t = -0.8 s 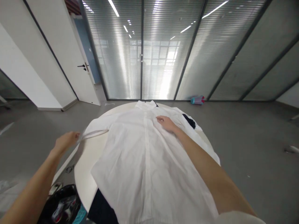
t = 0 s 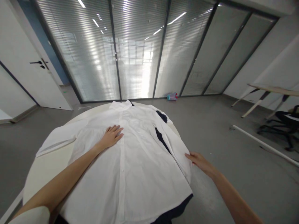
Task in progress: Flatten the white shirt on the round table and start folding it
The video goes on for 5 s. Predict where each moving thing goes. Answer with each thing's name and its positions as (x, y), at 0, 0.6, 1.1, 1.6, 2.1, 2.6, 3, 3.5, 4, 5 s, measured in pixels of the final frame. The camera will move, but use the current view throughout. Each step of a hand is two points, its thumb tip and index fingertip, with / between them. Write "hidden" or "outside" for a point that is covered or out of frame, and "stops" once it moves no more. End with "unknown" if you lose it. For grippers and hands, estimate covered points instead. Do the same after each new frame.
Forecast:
white long-sleeved button-up shirt: (123, 152) (123, 149) (124, 149) (121, 155) (117, 154) (114, 156) (118, 159) (125, 149) (125, 149) (127, 149)
left hand: (122, 135)/(123, 129) (122, 135)/(123, 129) (117, 153)/(123, 146) outside/(105, 222) outside/(92, 206) outside (97, 162)/(103, 154) (112, 130)/(111, 124) (110, 130)/(106, 123) (109, 130)/(106, 123)
right hand: (184, 153)/(183, 156) (199, 104)/(198, 108) (167, 124)/(166, 123) (177, 205)/(164, 184) (180, 185)/(174, 180) (188, 183)/(183, 180) (140, 151)/(138, 146) (131, 126)/(133, 121) (135, 122)/(138, 117) (160, 106)/(161, 106)

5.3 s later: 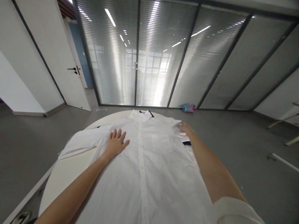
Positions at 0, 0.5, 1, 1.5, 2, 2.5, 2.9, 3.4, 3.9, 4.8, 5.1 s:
right hand: (177, 125)/(179, 124) (179, 125)/(183, 123) (177, 131)/(180, 129) (177, 132)/(177, 130) (201, 136)/(200, 135) (196, 136)/(199, 141) (196, 136)/(199, 140) (197, 135)/(197, 138) (197, 134)/(198, 136) (193, 136)/(194, 138) (193, 136)/(194, 138)

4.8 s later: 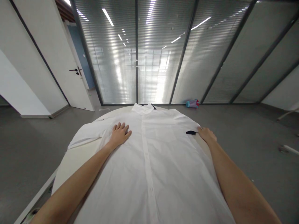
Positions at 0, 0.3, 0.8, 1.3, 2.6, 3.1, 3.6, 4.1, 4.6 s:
left hand: (130, 131)/(129, 127) (130, 132)/(129, 127) (130, 131)/(129, 127) (130, 132)/(129, 127) (130, 132)/(129, 127) (130, 132)/(129, 127) (129, 131)/(129, 125) (129, 131)/(125, 118) (118, 119)/(111, 113)

